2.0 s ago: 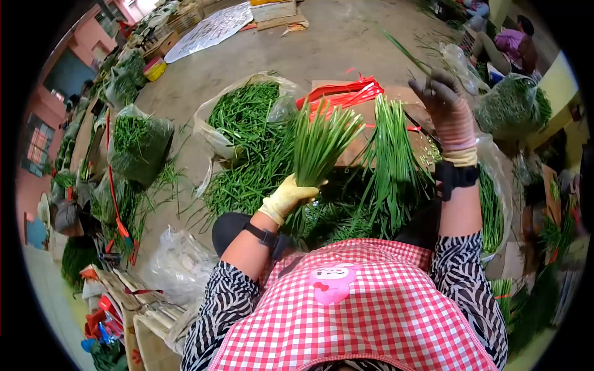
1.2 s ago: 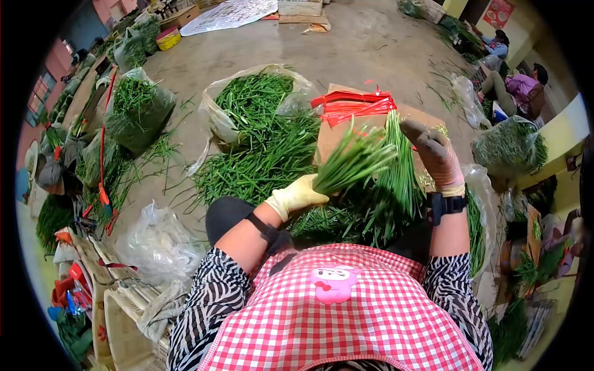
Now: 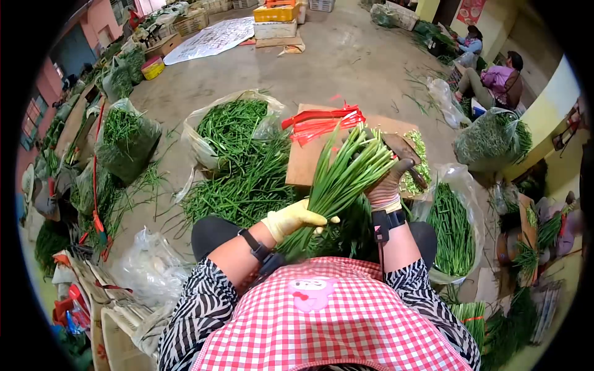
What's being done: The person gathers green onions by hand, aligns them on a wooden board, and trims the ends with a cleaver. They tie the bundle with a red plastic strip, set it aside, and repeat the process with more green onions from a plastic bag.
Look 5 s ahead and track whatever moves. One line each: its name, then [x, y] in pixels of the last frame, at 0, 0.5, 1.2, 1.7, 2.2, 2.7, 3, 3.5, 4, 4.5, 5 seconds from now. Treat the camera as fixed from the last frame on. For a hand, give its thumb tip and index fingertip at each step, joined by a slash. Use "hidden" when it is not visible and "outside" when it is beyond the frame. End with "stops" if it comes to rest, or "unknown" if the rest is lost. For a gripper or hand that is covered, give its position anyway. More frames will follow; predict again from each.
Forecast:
bunch of green onions: [340, 184] [328, 197] [257, 207] [261, 223] [262, 174] [270, 173] [269, 177] [236, 156] [232, 178] [397, 183] [380, 169]
left hand: [327, 223]/[339, 210] [322, 233]/[334, 224] [275, 151]/[285, 133] [290, 127]/[305, 125] [235, 115]/[240, 110] [232, 127]/[234, 125] [230, 132]/[231, 134] [166, 126]/[172, 122] [147, 135]/[149, 124] [332, 123]/[333, 115] [370, 135]/[365, 123]
right hand: [413, 161]/[362, 133] [363, 157]/[349, 137] [277, 134]/[271, 130] [273, 112]/[274, 88] [302, 192]/[292, 182] [295, 183]/[285, 171] [290, 186]/[288, 181] [333, 239]/[330, 235] [357, 197]/[351, 191] [308, 184]/[324, 153] [374, 151]/[378, 150]

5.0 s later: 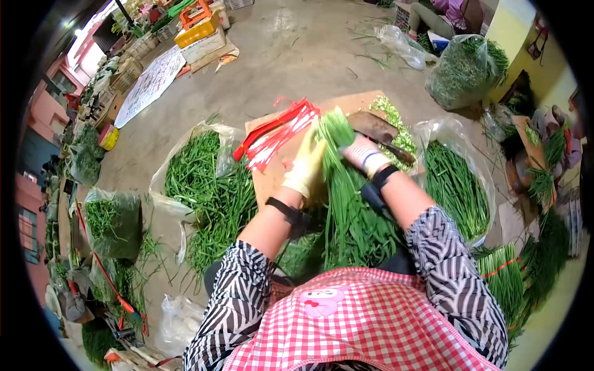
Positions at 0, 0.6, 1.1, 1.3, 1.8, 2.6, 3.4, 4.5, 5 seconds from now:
bunch of green onions: [345, 181] [354, 184] [376, 185] stops
bunch of green onions: hidden hidden hidden hidden hidden [425, 195] [439, 194] [459, 161] [424, 90]
left hand: [326, 139]/[317, 126] [352, 154]/[355, 147] [357, 155]/[362, 140] [366, 157]/[372, 140] [372, 163]/[380, 143] [383, 167]/[392, 146] [434, 199]/[461, 184] [460, 169]/[468, 153] [415, 39]/[419, 31]
right hand: [340, 149]/[345, 144] [421, 163]/[418, 158] [438, 225]/[450, 217] [432, 222]/[447, 214] [422, 227]/[439, 219] [413, 227]/[425, 225] [439, 221]/[435, 207] [431, 195]/[437, 180] [468, 173]/[466, 167]

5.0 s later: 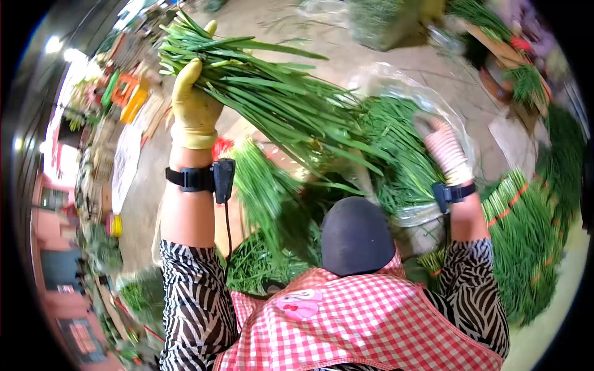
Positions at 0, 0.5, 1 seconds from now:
bunch of green onions: [265, 93] [148, 203] [274, 197]
left hand: [196, 62]/[219, 30] [119, 203]/[126, 185] [245, 183]/[277, 179]
right hand: [412, 131]/[409, 121] [166, 220]/[161, 199] [250, 201]/[258, 194]

